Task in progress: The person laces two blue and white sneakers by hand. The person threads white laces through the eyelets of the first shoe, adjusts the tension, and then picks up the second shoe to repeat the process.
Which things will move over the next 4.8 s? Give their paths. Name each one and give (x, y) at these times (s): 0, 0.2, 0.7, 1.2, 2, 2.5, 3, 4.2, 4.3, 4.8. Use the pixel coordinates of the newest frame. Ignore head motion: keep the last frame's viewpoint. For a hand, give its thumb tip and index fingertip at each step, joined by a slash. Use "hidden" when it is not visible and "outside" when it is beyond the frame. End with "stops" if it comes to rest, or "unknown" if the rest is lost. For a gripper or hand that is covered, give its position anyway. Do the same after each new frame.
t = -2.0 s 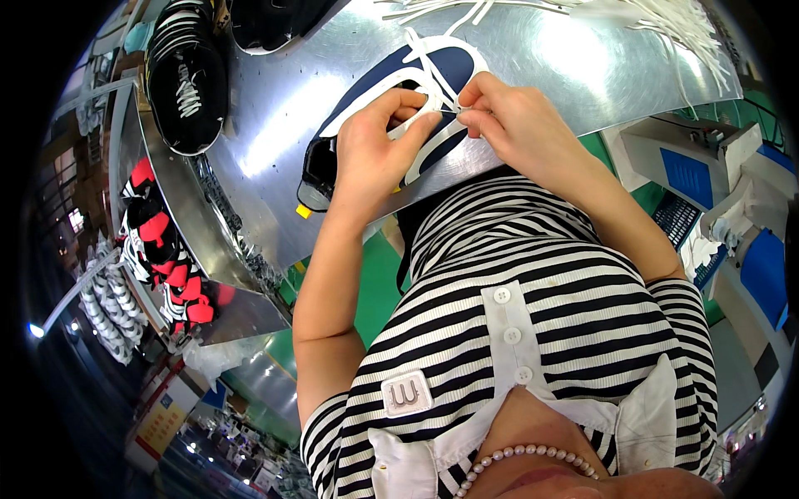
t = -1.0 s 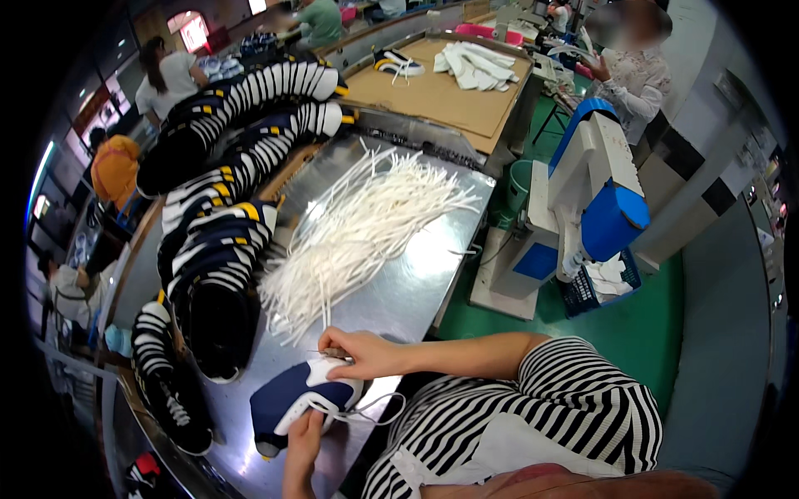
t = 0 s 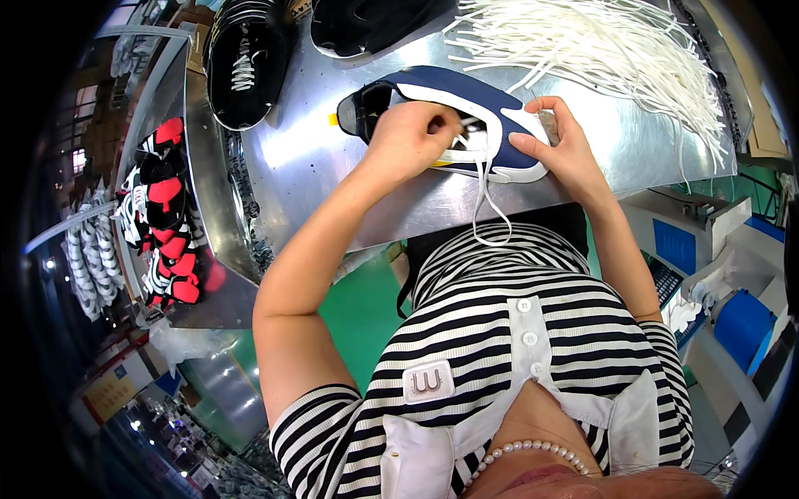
navy and white sneaker upper: (443, 121) (460, 121) (459, 118) (448, 125) (442, 149) (444, 148) (441, 152) (452, 143) (445, 146) (449, 139)
white shoelace: (483, 187) (417, 120) (488, 154) (491, 145) (481, 173) (483, 171) (486, 177) (482, 141) stops
lacing hook tool: (548, 125) (569, 121) (573, 114) (524, 123) (506, 144) (491, 141) (481, 148) (500, 81) (509, 103) (487, 171)
left hand: (447, 126)/(446, 127) (302, 107)/(302, 98) (445, 125)/(441, 118) (438, 132)/(432, 130) (458, 139)/(446, 140) (452, 147)/(452, 147) (453, 155)/(462, 163) (455, 181)/(452, 174) (460, 175)/(452, 169) (464, 169)/(447, 156)
right hand: (512, 138)/(527, 112) (531, 131)/(542, 107) (540, 115)/(552, 95) (497, 125)/(495, 119) (488, 142)/(493, 134) (489, 146)/(495, 143) (484, 153)/(490, 148) (496, 93)/(493, 77) (505, 114)/(499, 98) (487, 171)/(493, 159)

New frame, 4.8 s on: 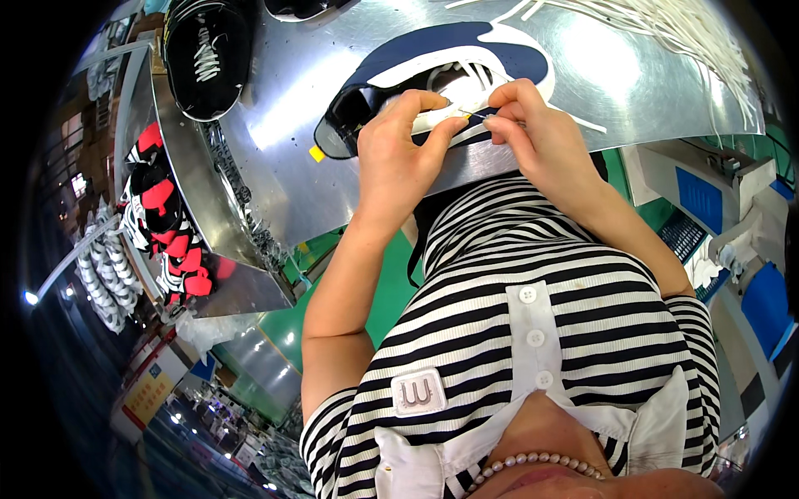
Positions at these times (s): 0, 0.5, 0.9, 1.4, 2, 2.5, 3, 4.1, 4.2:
navy and white sneaker upper: (434, 87) (441, 87) (435, 108) (427, 123) (434, 115) (440, 107) (418, 77) stops
white shoelace: (474, 87) (464, 109) (480, 130) (476, 130) (481, 130) (486, 108) (471, 109) (471, 67) (470, 66)
lacing hook tool: (489, 120) (485, 106) (497, 86) (471, 77) (489, 103) (546, 101) (535, 222) (503, 42) (502, 40)
left hand: (461, 120)/(439, 107) (472, 135)/(458, 126) (473, 152)/(460, 139) (454, 113)/(420, 85) (454, 116)/(427, 85) (437, 100)/(426, 77) (454, 99)/(434, 86) (467, 99)/(443, 86) (467, 98)/(443, 87)
right hand: (488, 120)/(495, 106) (484, 112)/(480, 100) (486, 85)/(472, 74) (447, 95)/(446, 92) (481, 110)/(482, 91) (521, 118)/(533, 91) (523, 219)/(516, 209) (475, 47)/(474, 28) (477, 45)/(474, 22)

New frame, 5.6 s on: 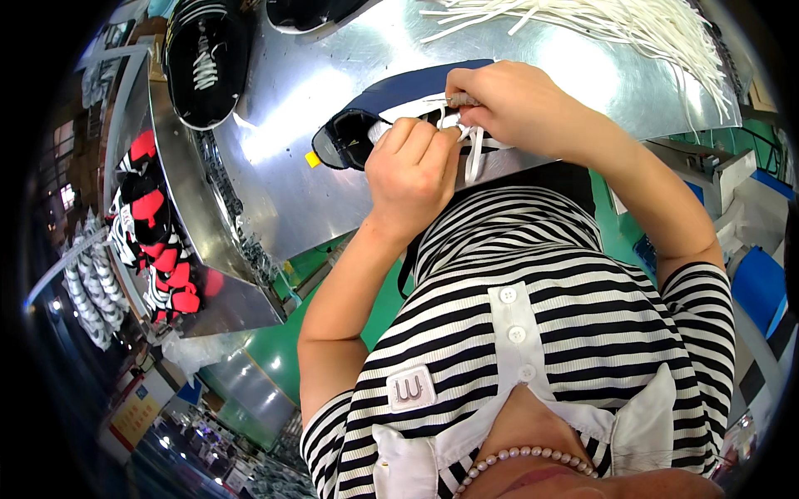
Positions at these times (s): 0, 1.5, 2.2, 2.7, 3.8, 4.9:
navy and white sneaker upper: (418, 115) (405, 126) (404, 135) (405, 129) (414, 129) (422, 117)
white shoelace: (467, 135) (454, 123) (439, 142) (434, 137) (446, 135) (443, 129)
lacing hook tool: (462, 100) (471, 103) (429, 119) (431, 111) hidden (462, 126)
left hand: (451, 141)/(456, 134) (434, 115)/(397, 98) (417, 137)/(405, 113) (399, 127)/(385, 104) (408, 130)/(401, 106) (425, 126)/(404, 91)
right hand: (466, 117)/(463, 100) (471, 105)/(473, 100) (434, 128)/(436, 106) (436, 114)/(435, 100) (456, 102)/(454, 92) (449, 132)/(433, 118)

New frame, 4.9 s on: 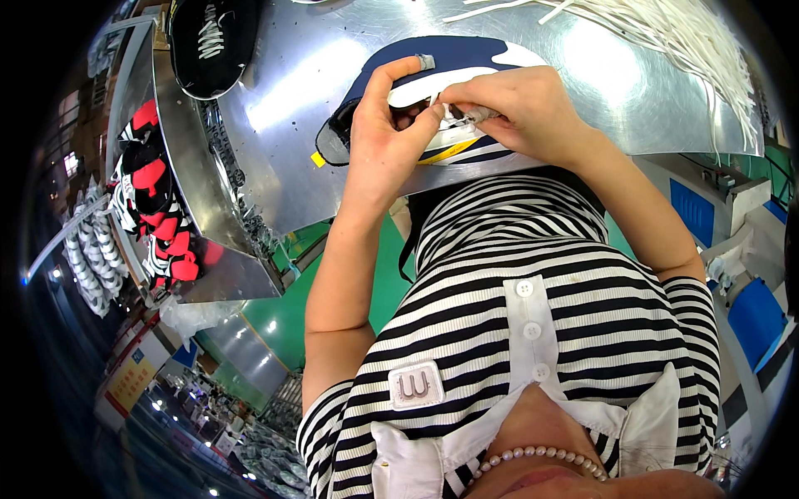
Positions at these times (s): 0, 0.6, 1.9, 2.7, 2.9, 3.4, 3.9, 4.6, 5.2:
navy and white sneaker upper: (437, 100) (454, 70) (455, 77) (453, 101) (460, 102) (257, 99) (211, 45) (201, 49) (201, 49)
white shoelace: (459, 115) (478, 75) (490, 72) (501, 100) (510, 102) (274, 43) (195, 51) stops
lacing hook tool: (479, 114) (501, 134) (524, 118) (522, 35) (542, 40) (490, 41) (510, 35) (590, 128) (477, 57)
navy and white sneaker upper: hidden outside outside outside outside outside outside (367, 84) (386, 95)
white shoelace: hidden hidden hidden hidden hidden hidden hidden (569, 138) (461, 98)
left hand: (440, 109)/(420, 70) (446, 63)/(426, 37) (483, 114)/(461, 90) (462, 157)/(454, 130) (410, 176)/(377, 160) (235, 115)/(225, 93) outside/(210, 4) (513, 106)/(516, 72) (412, 41)/(442, 74)
right hand: (465, 118)/(450, 102) (473, 141)/(461, 125) (510, 120)/(523, 116) (506, 44)/(512, 29) (531, 46)/(527, 33) (483, 48)/(472, 31) (505, 45)/(506, 33) (568, 133)/(560, 132) (450, 61)/(447, 70)

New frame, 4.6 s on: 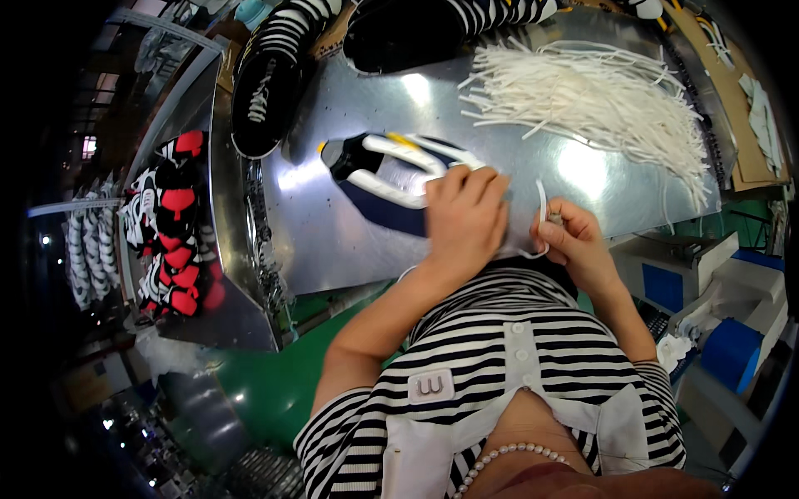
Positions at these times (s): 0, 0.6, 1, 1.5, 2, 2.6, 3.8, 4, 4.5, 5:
lacing hook tool: (554, 221) (481, 170) (496, 177) (491, 186) (487, 183) (513, 192) (496, 199) (490, 193) (466, 189) (529, 125)
navy and white sneaker upper: (406, 181) (413, 191) (432, 176) (434, 184) (423, 182) (398, 176) (415, 182) (415, 189) (412, 205) (432, 167)
white shoelace: (542, 231) (465, 201) (482, 201) (474, 208) (466, 215) (473, 239) (466, 200) (466, 209) (458, 229) (473, 206)
left hand: (503, 208)/(506, 183) (437, 153)/(453, 180) (455, 169)/(474, 174) (463, 176)/(465, 168) (458, 182)/(463, 176) (418, 161)/(427, 155) (444, 181)/(443, 173) (445, 185)/(447, 175) (450, 205)/(455, 197) (451, 202)/(443, 188)
right hand: (539, 225)/(534, 225) (463, 172)/(459, 178) (475, 177)/(473, 184) (490, 190)/(485, 185) (490, 188)/(487, 185) (487, 195)/(495, 186) (471, 197)/(474, 192) (474, 192)/(481, 187) (469, 192)/(477, 184) (499, 128)/(504, 119)

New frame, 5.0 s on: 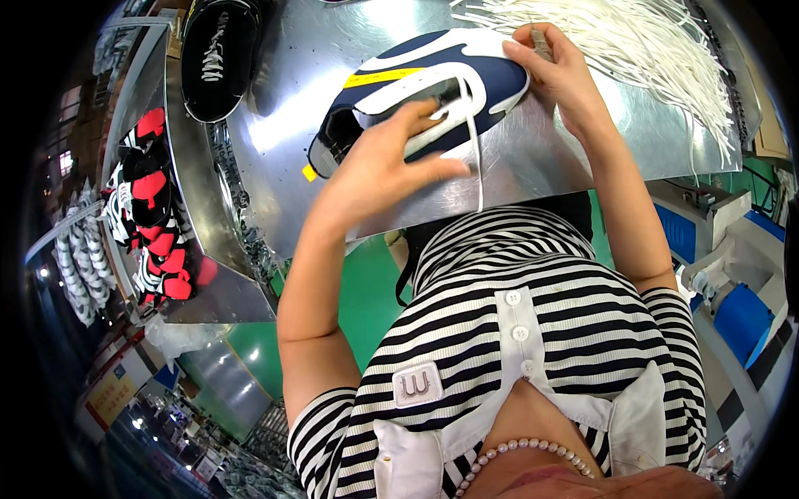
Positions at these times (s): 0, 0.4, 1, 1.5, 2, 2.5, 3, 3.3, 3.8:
lacing hook tool: (541, 45) (495, 176) (510, 74) (524, 123) (491, 133) (618, 77) (546, 90) (553, 87) (592, 93)
navy and white sneaker upper: (422, 97) (397, 76) (432, 132) (425, 124) (428, 126) (443, 117) (423, 117) (436, 113) (462, 107)
white shoelace: (474, 140) (454, 111) (486, 127) (451, 94) (458, 93) (480, 155) (484, 165) (495, 165) (367, 104)
left hand: (450, 139)/(437, 122) (405, 102)/(392, 83) (457, 140)/(442, 114) (467, 116)/(447, 122) (463, 135)/(458, 120) (457, 169)/(471, 157) (462, 122)/(462, 125) (453, 105)/(448, 98) (226, 135)/(220, 129)
right hand: (504, 47)/(508, 38) (472, 192)/(487, 193) (476, 86)/(467, 76) (508, 122)/(506, 117) (492, 133)/(501, 125) (588, 82)/(593, 69) (508, 92)/(518, 61) (519, 85)/(522, 74) (557, 86)/(556, 68)

